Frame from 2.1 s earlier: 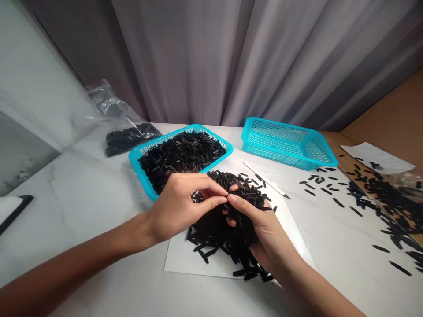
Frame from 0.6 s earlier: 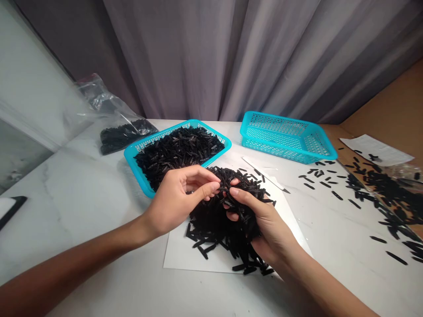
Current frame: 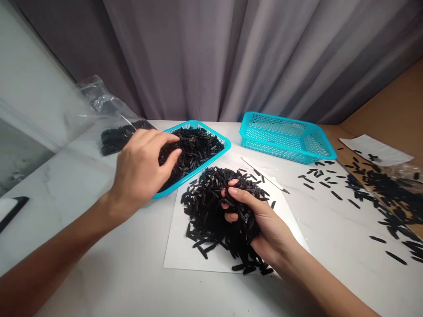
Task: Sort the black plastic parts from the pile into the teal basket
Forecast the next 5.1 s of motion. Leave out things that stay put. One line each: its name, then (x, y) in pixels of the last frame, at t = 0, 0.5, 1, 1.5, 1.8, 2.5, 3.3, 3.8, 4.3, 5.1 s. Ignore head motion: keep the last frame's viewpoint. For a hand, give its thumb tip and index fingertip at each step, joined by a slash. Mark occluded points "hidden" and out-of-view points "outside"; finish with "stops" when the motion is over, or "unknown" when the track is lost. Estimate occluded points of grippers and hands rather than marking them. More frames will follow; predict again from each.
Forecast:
left hand: (181, 151)/(183, 142) (226, 201)/(227, 200) (223, 196)/(226, 195) (222, 192)/(222, 188) (220, 191)/(219, 187) (224, 190)/(222, 185) (222, 180)/(224, 185) (219, 183)/(218, 181) (218, 228)/(233, 226) (225, 219)/(230, 203)
right hand: (230, 188)/(230, 184) (230, 187)/(232, 183) (230, 187)/(233, 182) (228, 186)/(230, 183) (225, 190)/(229, 186) (223, 193)/(230, 187) (221, 196)/(229, 190) (224, 191)/(229, 186) (227, 193)/(226, 187) (230, 190)/(231, 186)

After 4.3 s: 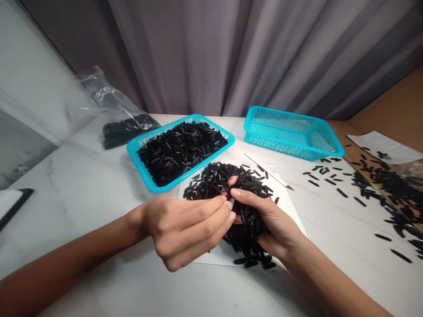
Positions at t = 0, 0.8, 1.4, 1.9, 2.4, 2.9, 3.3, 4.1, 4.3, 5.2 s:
handful of black plastic parts: (249, 213) (254, 206) (254, 203) (254, 200) (248, 200) (250, 202) (251, 201) (252, 199) (254, 199) (261, 207)
left hand: (222, 222)/(238, 221) (228, 214)/(235, 198) (229, 195)/(230, 189) (208, 168)/(211, 163) (225, 191)/(228, 189) (220, 187)/(222, 184) (223, 190)/(225, 185) (222, 188)/(226, 189) (217, 192)/(226, 197) (224, 197)/(219, 204)
right hand: (232, 188)/(230, 182) (235, 185)/(235, 181) (235, 186)/(240, 181) (238, 180)/(245, 176) (227, 193)/(232, 186) (229, 186)/(233, 182) (231, 185)/(235, 181) (231, 192)/(239, 183) (229, 196)/(238, 186) (229, 208)/(238, 201)

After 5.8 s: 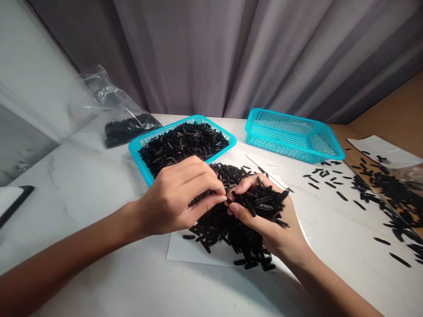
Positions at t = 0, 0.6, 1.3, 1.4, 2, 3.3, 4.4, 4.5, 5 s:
handful of black plastic parts: (262, 203) (260, 210) (251, 222) (255, 213) (256, 201) (248, 201) (250, 203) stops
left hand: (223, 196)/(220, 196) (222, 198)/(223, 206) (218, 199)/(222, 208) (212, 189)/(217, 200) (223, 193)/(231, 190) (219, 187)/(222, 187) (227, 193)/(226, 187) (226, 192)/(225, 186) (224, 187)/(221, 184)
right hand: (232, 203)/(240, 195) (229, 212)/(236, 203) (231, 204)/(233, 192) (235, 194)/(239, 184) (233, 196)/(241, 186) (228, 191)/(226, 189) (229, 187)/(231, 190) (228, 187)/(230, 192) (227, 188)/(225, 195)

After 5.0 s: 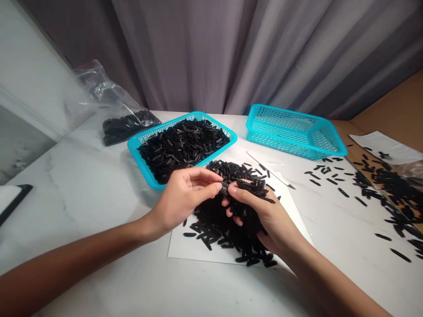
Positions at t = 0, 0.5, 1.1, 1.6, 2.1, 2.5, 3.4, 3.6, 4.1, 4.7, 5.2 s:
handful of black plastic parts: (250, 202) (249, 200) (254, 199) (260, 202) (253, 203) (254, 201) (243, 211) (245, 209) (251, 200) stops
small stack of black plastic parts: (225, 188) (225, 186) (228, 186) (231, 186) (229, 187) (230, 185) (231, 200) (231, 193) (227, 186) stops
left hand: (225, 184)/(222, 181) (225, 185)/(222, 182) (227, 188)/(224, 183) (228, 190)/(226, 185) (226, 187)/(225, 185) (228, 191)/(228, 186) (232, 204)/(239, 196) (229, 194)/(231, 190) (223, 187)/(228, 184) (226, 186)/(224, 190) (226, 188)/(222, 192)
right hand: (229, 185)/(227, 193) (226, 189)/(225, 192) (231, 187)/(229, 191) (234, 188)/(234, 192) (233, 187)/(232, 191) (233, 187)/(233, 192) (212, 217)/(222, 224) (215, 212)/(221, 214) (228, 189)/(230, 191) (229, 190)/(231, 196) (227, 191)/(228, 196)

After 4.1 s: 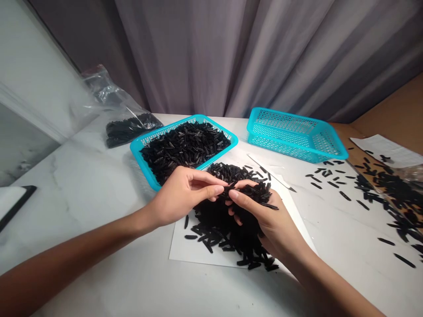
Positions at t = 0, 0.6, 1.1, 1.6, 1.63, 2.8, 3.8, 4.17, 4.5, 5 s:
left hand: (224, 190)/(229, 187) (227, 188)/(225, 192) (227, 191)/(224, 195) (228, 193)/(223, 198) (228, 193)/(223, 198) (221, 200)/(217, 198) (223, 190)/(225, 180) (225, 187)/(225, 175) (228, 191)/(224, 176) (226, 191)/(219, 177)
right hand: (230, 191)/(231, 193) (230, 193)/(232, 198) (229, 194)/(230, 199) (229, 191)/(230, 199) (229, 191)/(230, 199) (224, 198)/(222, 207) (240, 181)/(239, 187) (241, 181)/(240, 186) (237, 184)/(234, 190) (234, 186)/(232, 195)

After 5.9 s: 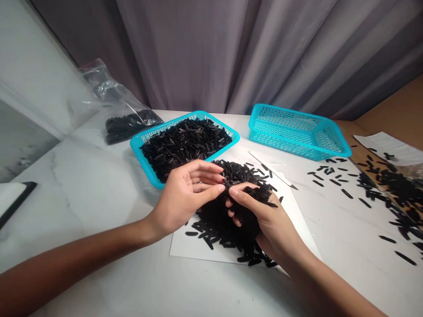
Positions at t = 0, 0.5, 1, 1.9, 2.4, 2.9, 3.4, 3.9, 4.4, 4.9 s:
handful of black plastic parts: (252, 203) (253, 203) (254, 202) (251, 215) (260, 201) (261, 200) (259, 201) (256, 201) stops
small stack of black plastic parts: (227, 185) (225, 186) (225, 188) (227, 190) (228, 191) (229, 188) (229, 187) (177, 145) hidden hidden
left hand: (229, 186)/(222, 172) (222, 186)/(215, 168) (224, 185)/(216, 177) (224, 217)/(222, 233) (234, 196)/(229, 189) (230, 193)/(224, 185) (228, 191)/(223, 183) (187, 147)/(188, 141) (232, 193)/(235, 194) (236, 201)/(231, 193)
right hand: (230, 188)/(231, 199) (231, 188)/(232, 198) (227, 193)/(228, 197) (229, 202)/(231, 210) (234, 188)/(231, 190) (234, 186)/(232, 191) (236, 185)/(236, 192) (241, 179)/(236, 183) (233, 185)/(228, 191) (233, 184)/(231, 192)

